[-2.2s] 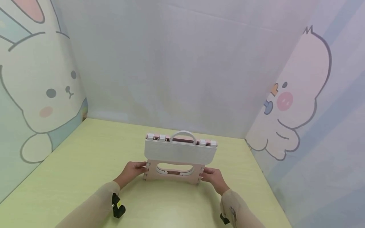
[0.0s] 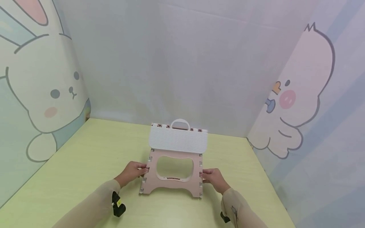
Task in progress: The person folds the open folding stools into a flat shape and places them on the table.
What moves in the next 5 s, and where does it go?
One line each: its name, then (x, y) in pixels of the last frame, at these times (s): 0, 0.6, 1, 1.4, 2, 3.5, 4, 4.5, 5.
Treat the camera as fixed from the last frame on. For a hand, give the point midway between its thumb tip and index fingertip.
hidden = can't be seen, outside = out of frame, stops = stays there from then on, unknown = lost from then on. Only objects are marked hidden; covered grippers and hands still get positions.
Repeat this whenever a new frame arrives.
pink and white folding stool: (176, 159) (175, 161) (174, 162) (175, 163) (174, 166) (173, 169) (173, 171) stops
left hand: (147, 172) (146, 174) (146, 175) (147, 177) (145, 179) (145, 181) (145, 183) stops
right hand: (200, 176) (198, 178) (199, 179) (200, 181) (198, 183) (198, 186) (198, 187) stops

